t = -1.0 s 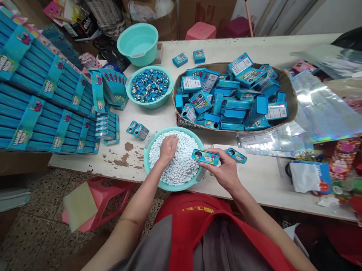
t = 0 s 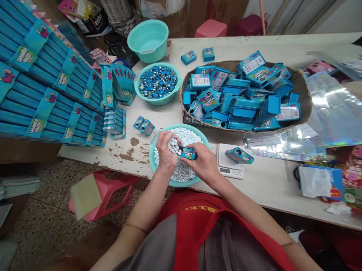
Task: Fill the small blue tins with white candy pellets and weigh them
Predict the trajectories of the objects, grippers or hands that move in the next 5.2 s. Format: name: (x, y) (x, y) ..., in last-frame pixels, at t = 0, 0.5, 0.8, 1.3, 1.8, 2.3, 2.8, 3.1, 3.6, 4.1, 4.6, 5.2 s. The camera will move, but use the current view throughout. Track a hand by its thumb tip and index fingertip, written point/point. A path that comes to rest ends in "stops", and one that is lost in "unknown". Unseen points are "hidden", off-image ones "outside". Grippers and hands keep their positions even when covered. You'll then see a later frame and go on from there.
small blue candy tin: (187, 153) (190, 152) (189, 150) (185, 154) (199, 158) (281, 184) (295, 189) (294, 187) (287, 187) (281, 186) (276, 184) (275, 183)
left hand: (173, 132)/(171, 136) (176, 129)/(176, 137) (178, 128)/(178, 134) (175, 128)/(174, 133) (170, 122)/(170, 128) (232, 149)/(233, 151) (234, 148)/(239, 150) (234, 149)/(240, 151) (222, 137)/(223, 138) (207, 139)/(208, 140) (177, 147)/(178, 147) (191, 143)/(187, 142)
right hand: (181, 156)/(186, 149) (183, 155)/(188, 148) (183, 155)/(188, 148) (179, 156)/(184, 148) (194, 164)/(201, 153) (272, 183)/(278, 178) (290, 186)/(294, 183) (288, 184)/(292, 181) (282, 184)/(288, 181) (276, 185)/(284, 182) (271, 181)/(278, 179) (272, 181)/(278, 179)

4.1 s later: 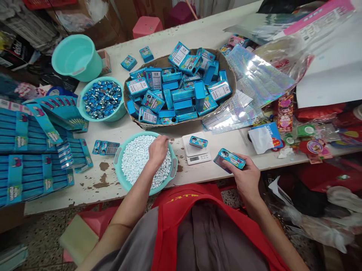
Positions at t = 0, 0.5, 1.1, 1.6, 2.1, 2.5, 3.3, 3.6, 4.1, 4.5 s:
left hand: (164, 142)/(167, 142) (143, 159)/(145, 157) (149, 152)/(148, 150) (185, 137)/(189, 134) (144, 156)/(146, 156) (145, 158)/(145, 156) (189, 138)/(193, 135) (163, 142)/(164, 140) (177, 142)/(180, 140) (150, 151)/(149, 148)

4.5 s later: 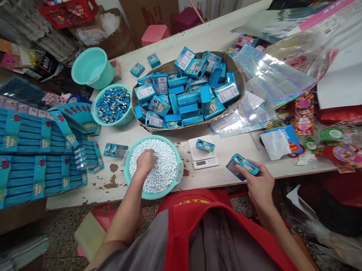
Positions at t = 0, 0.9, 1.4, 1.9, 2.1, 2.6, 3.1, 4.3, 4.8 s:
small blue candy tin: (205, 146) (205, 146) (207, 146) (100, 164) (112, 170) (113, 166) stops
small blue candy tin: (243, 166) (237, 163) (237, 162) (201, 154) (184, 161) (196, 151) (157, 166) (200, 152) (196, 155)
small blue candy tin: (206, 99) (206, 99) (206, 99) (206, 99) (206, 99) (206, 99) (206, 99) (206, 99) (202, 118)
left hand: (156, 154)/(155, 151) (160, 155)/(160, 155) (202, 147)/(208, 140) (109, 166)/(101, 163) (109, 169)/(103, 170) (156, 161)/(154, 155) (133, 156)/(138, 161) (158, 156)/(153, 152) (158, 159)/(157, 156)
right hand: (236, 164)/(245, 160) (231, 163)/(239, 158) (232, 165)/(240, 156) (202, 159)/(209, 149) (187, 163)/(192, 152) (198, 151)/(208, 142) (158, 169)/(160, 160) (198, 153)/(203, 148) unknown

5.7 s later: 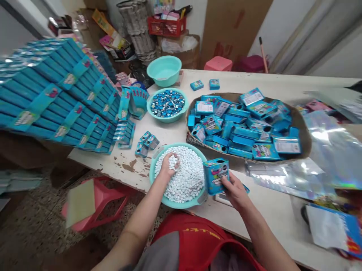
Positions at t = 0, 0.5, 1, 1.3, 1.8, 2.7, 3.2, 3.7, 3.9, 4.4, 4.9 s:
small blue candy tin: (217, 175) (183, 166) (196, 171) (185, 171) (188, 166) (187, 166) (188, 165) (195, 166) (202, 170) (201, 167) (184, 170)
left hand: (173, 151)/(174, 154) (175, 154)/(175, 157) (170, 150)/(171, 154) (174, 148)/(174, 151) (175, 145)/(175, 151) (176, 142)/(178, 149) (176, 142)/(180, 151) (176, 143)/(179, 150) (182, 153)/(183, 154) (186, 158)/(185, 160) (173, 146)/(173, 150)
right hand: (219, 174)/(213, 168) (175, 173)/(188, 157) (189, 171)/(194, 164) (183, 174)/(183, 166) (182, 171)/(184, 163) (184, 170)/(186, 162) (183, 169)/(186, 161) (191, 171)/(195, 162) (196, 173)/(201, 164) (197, 171)/(201, 163) (182, 172)/(183, 165)

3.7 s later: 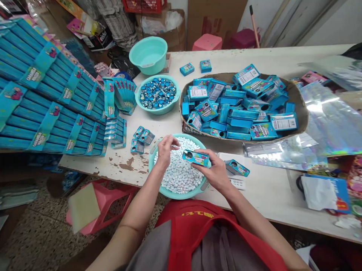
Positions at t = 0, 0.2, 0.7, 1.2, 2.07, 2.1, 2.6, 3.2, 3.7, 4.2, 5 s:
small blue candy tin: (238, 168) (238, 168) (238, 168) (238, 168) (238, 168) (238, 168) (238, 168) (238, 168) (238, 168) (238, 168) (235, 157)
small blue candy tin: (196, 158) (204, 160) (201, 158) (185, 163) (189, 157) (188, 155) (188, 159) (190, 163) (191, 165) (275, 197) (267, 188)
left hand: (173, 136)/(177, 143) (180, 145)/(182, 146) (185, 151)/(184, 152) (170, 140)/(171, 144) (174, 136)/(175, 141) (175, 135)/(175, 141) (175, 134)/(176, 141) (174, 136)/(178, 146) (183, 136)/(181, 146) (190, 151)/(190, 151) (236, 163)/(236, 154)
right hand: (192, 164)/(195, 153) (198, 165)/(202, 154) (198, 162)/(202, 154) (183, 166)/(183, 158) (185, 162)/(187, 153) (185, 162)/(187, 153) (185, 164)/(186, 154) (186, 166)/(189, 157) (187, 172)/(192, 160) (269, 198)/(277, 191) (264, 187)/(272, 183)

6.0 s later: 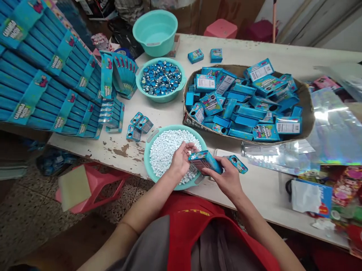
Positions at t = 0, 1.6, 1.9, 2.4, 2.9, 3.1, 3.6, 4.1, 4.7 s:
small blue candy tin: (205, 161) (126, 142) stops
small blue candy tin: (238, 164) (238, 164) (238, 164) (243, 161) (199, 153) (197, 152) (189, 150) (192, 151) (107, 155)
left hand: (185, 138)/(192, 144) (130, 140)/(128, 137) (183, 151)/(183, 146) (177, 142)/(175, 143) (189, 147)/(198, 149) (186, 143)/(192, 146) (188, 152)/(192, 142) (175, 150)/(184, 137) (111, 158)/(105, 156)
right hand: (204, 168)/(211, 160) (248, 170)/(255, 166) (232, 165)/(246, 158) (234, 163)/(240, 159) (193, 156)/(197, 150) (193, 156)/(196, 149) (189, 153)/(190, 147) (185, 155)/(190, 149) (202, 118)/(198, 116)

